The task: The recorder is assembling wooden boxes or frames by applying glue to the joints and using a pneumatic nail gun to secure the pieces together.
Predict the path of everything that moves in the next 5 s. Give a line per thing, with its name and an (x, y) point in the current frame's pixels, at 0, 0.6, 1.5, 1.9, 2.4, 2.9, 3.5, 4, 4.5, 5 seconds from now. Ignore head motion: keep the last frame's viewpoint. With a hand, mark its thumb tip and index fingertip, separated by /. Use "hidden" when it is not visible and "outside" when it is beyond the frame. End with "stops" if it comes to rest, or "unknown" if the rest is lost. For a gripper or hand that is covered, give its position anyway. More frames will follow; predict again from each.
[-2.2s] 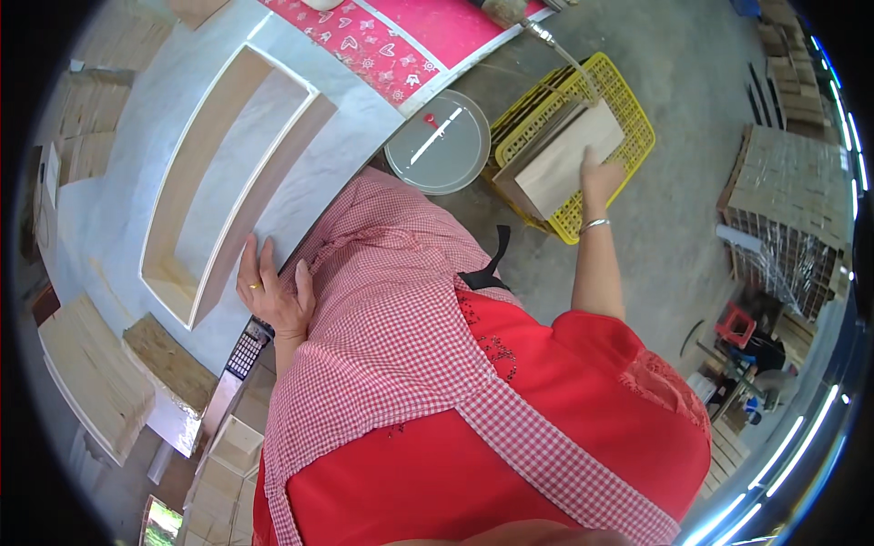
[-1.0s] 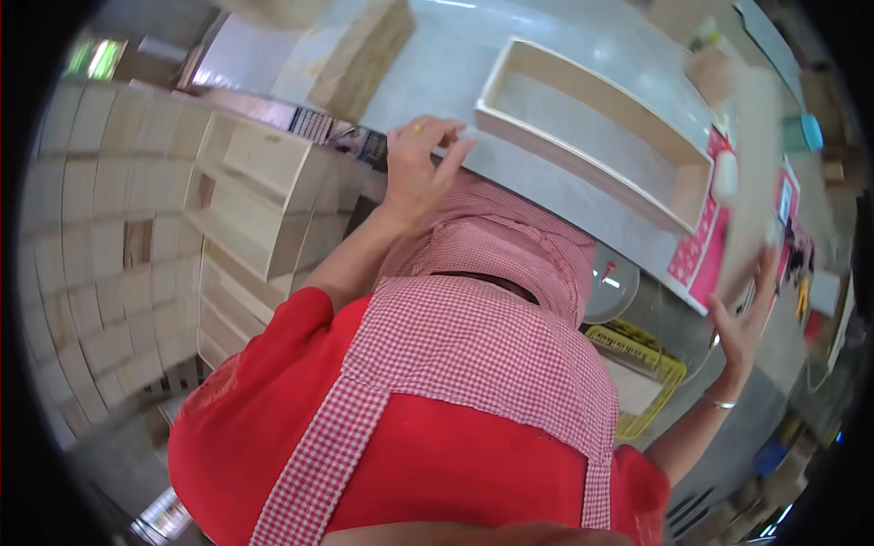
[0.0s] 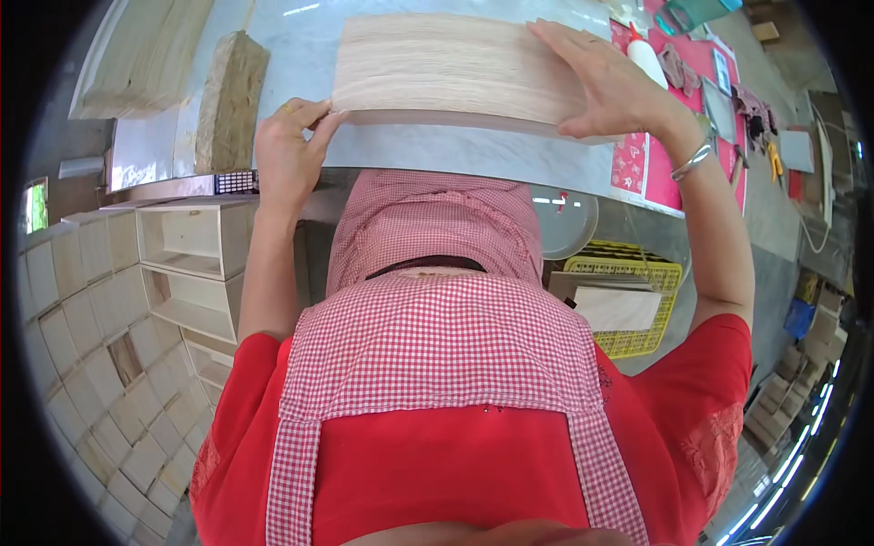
rectangular wooden box frame: (464, 117) (464, 117) (464, 117) (484, 101) (494, 118) (493, 117) (476, 117) (451, 111) (450, 113) (408, 111)
thin wooden base panel: (471, 66) (483, 72) (497, 71) (480, 71) (474, 70) (474, 71) (494, 76) (454, 70) (451, 73) (409, 63)
pneumatic nail gun: (694, 194) (694, 194) (694, 194) (700, 139) (699, 178) (699, 178) (681, 153) (606, 132) (606, 137) (500, 103)
left hand: (341, 113)/(331, 102) (338, 115)/(328, 106) (401, 110)/(381, 53) (570, 124)/(567, 60) (575, 125)/(570, 64) (570, 122)/(563, 63) (431, 119)/(425, 43) (378, 106)/(376, 47) (382, 108)/(380, 46) (364, 112)/(360, 56)
right hand: (568, 114)/(536, 26) (633, 138)/(637, 126) (682, 172)/(706, 160) (694, 170)/(708, 162) (685, 201)/(691, 202) (678, 202)/(687, 205) (661, 186)/(675, 185) (586, 169)/(607, 172) (583, 167)/(600, 176) (499, 151)/(523, 132)

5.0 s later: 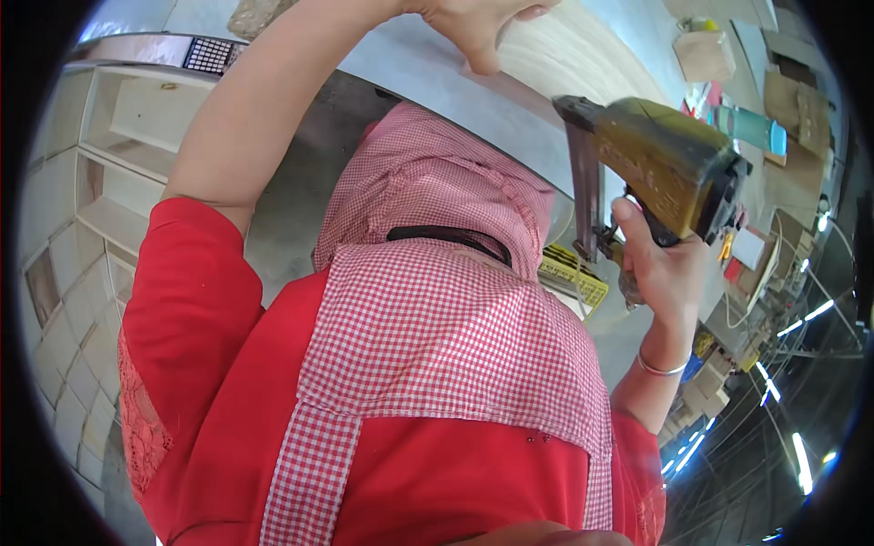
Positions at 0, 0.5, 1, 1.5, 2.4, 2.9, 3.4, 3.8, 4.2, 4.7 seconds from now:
rectangular wooden box frame: (533, 93) (525, 74) (527, 42) (552, 53) (544, 90) (550, 104) (549, 109) (539, 102) (570, 113) (578, 113)
thin wooden base panel: (574, 57) (562, 42) (546, 22) (585, 49) (574, 88) (582, 102) (582, 108) (575, 95) (586, 107) (592, 109)
pneumatic nail gun: (653, 171) (631, 141) (659, 192) (677, 260) (632, 247) (666, 244) (666, 245) (655, 241) (701, 252) (699, 246)
left hand: (491, 65)/(520, 8) (496, 75)/(525, 11) (452, 131)/(438, 14) outside outside outside outside outside (488, 98)/(487, 39) (501, 119)/(515, 49)
right hand: (625, 200)/(636, 188) (582, 176)/(603, 150) (616, 221)/(639, 194) (656, 276)/(673, 268) (600, 264)/(615, 249) (633, 267)/(653, 246) (630, 268)/(642, 257) (625, 258)/(635, 247) (680, 260)/(679, 268) (676, 255)/(675, 263)

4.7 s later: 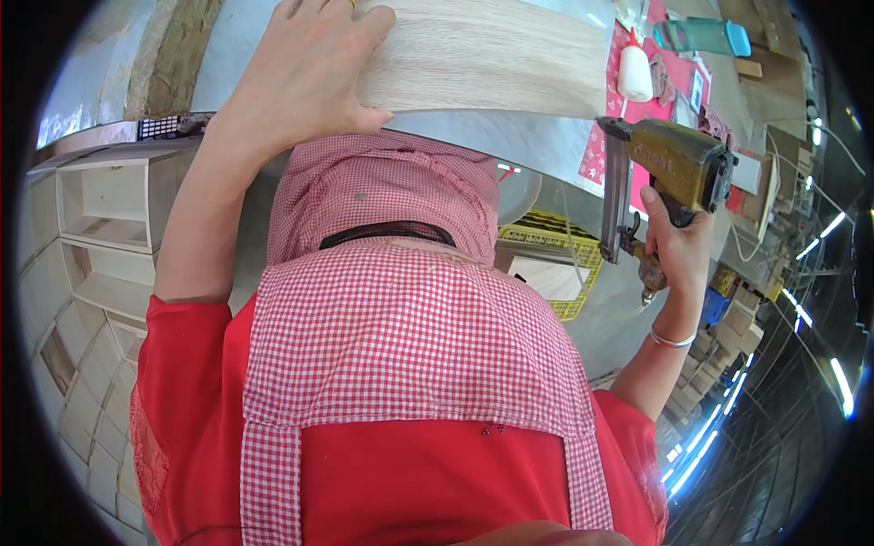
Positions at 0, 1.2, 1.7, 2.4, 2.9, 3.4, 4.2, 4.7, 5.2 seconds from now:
rectangular wooden box frame: (471, 66) (475, 69) (456, 72) (469, 57) (474, 50) (473, 53) (468, 43) (420, 16) (287, 28)
thin wooden base panel: (478, 55) (473, 58) (454, 49) (460, 36) (452, 25) (450, 23) (441, 0) outside outside
pneumatic nail gun: (669, 172) (634, 161) (550, 175) (549, 171) (518, 101) (516, 101) (684, 151) (675, 158) (651, 143)
left hand: (382, 101)/(371, 28) (419, 134)/(408, 13) (406, 137)/(353, 2) (418, 118)/(356, 12) (435, 138)/(357, 24) (435, 141)/(356, 23) (424, 112)/(327, 1) (288, 36)/(322, 61) (239, 107)/(268, 116)
right hand: (642, 190)/(647, 199) (605, 193)/(625, 174) (521, 220)/(543, 189) (512, 229)/(542, 195) (495, 165)/(532, 132) (492, 164)/(529, 133) (666, 172)/(669, 175) (657, 181)/(684, 167) (637, 157)/(658, 153)

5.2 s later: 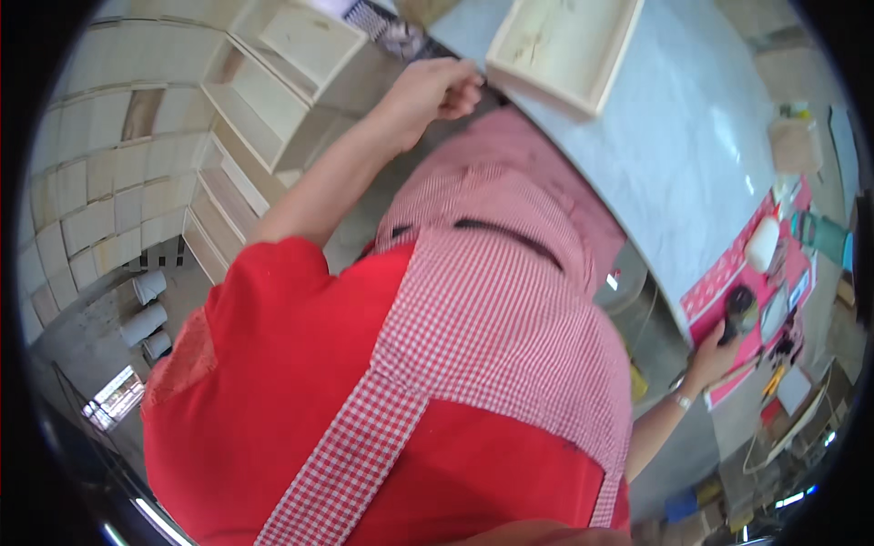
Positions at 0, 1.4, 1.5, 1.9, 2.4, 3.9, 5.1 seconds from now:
rectangular wooden box frame: (567, 38) (221, 172) (231, 149) (214, 144) stops
thin wooden base panel: (571, 30) (249, 134) (256, 120) (244, 149) hidden hidden hidden
left hand: (469, 64)/(481, 89) (248, 169)/(244, 171) (254, 164)/(248, 165) (235, 180)/(230, 184) outside/(568, 1) outside outside
right hand: (721, 321)/(738, 328) (661, 199)/(674, 191) (669, 212)/(682, 205) (657, 217)/(671, 209) (648, 215)/(663, 207) outside unknown

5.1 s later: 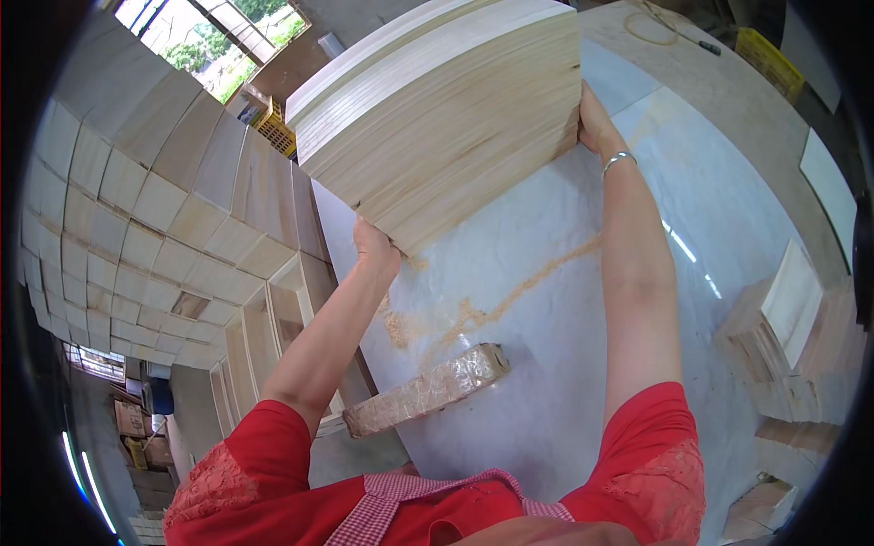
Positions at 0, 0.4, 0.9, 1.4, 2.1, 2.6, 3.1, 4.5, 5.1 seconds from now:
tall stack of long wooden boards: (444, 126) (456, 145) (487, 158) (484, 155) (520, 172) (480, 267) stops
small bunch of long wooden boards: hidden hidden hidden hidden (473, 78) (470, 70) (486, 82) (468, 399) (486, 394)
left hand: (371, 197)/(384, 189) (379, 222)/(390, 211) (393, 230)/(404, 217) (396, 241)/(409, 226) (410, 266)/(419, 249) (491, 101)/(447, 54) (407, 189)/(375, 28) (535, 529)/(554, 500) (500, 502)/(570, 490)
right hand: (568, 75)/(549, 78) (592, 92)/(571, 95) (621, 115)/(597, 116) (612, 104)/(591, 112) (656, 152)/(635, 151) (693, 429)/(674, 403) outside outside outside

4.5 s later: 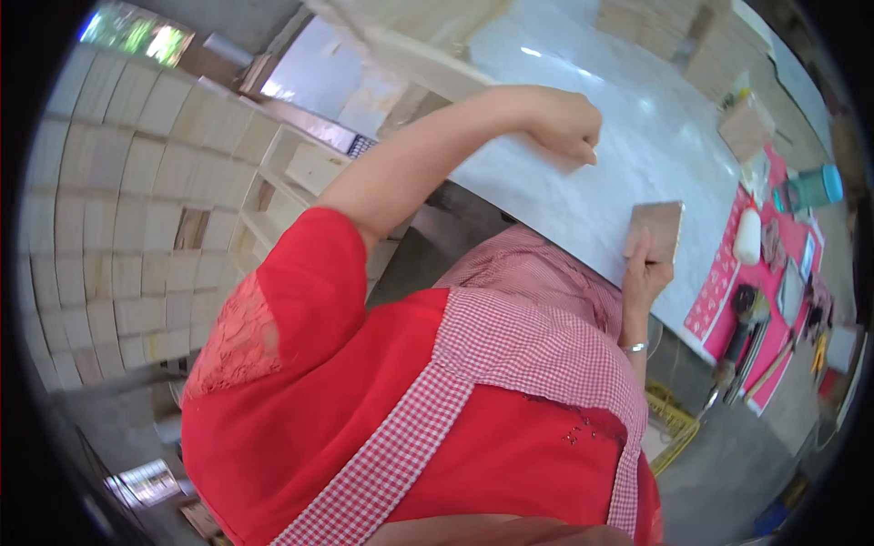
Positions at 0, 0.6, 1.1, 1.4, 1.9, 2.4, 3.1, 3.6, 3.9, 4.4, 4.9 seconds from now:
small bunch of long wooden boards: (457, 85) (470, 110) (508, 141) (522, 147) (528, 146) (528, 146) (528, 144) (528, 146) (532, 146) (529, 146) (539, 146)
small wooden end piece: (655, 232) (647, 227) (610, 201) (606, 200) (604, 201) (603, 200) (617, 199) (610, 198) (610, 197) (604, 199) (607, 205)
left hand: (577, 172)/(573, 156) (541, 213)/(582, 165) (576, 216)/(615, 155) (588, 224)/(628, 165) (586, 223)/(626, 166) (586, 222)/(625, 166) (585, 222)/(623, 163) (582, 220)/(623, 163) stops
right hand: (644, 232)/(639, 236) (631, 230)/(648, 217) (587, 216)/(628, 182) (580, 213)/(628, 180) (580, 212)/(621, 180) (576, 212)/(622, 180) (580, 264)/(613, 213) (594, 221)/(606, 172) (592, 223)/(601, 171) (616, 173)/(597, 174) (648, 206)/(639, 207)

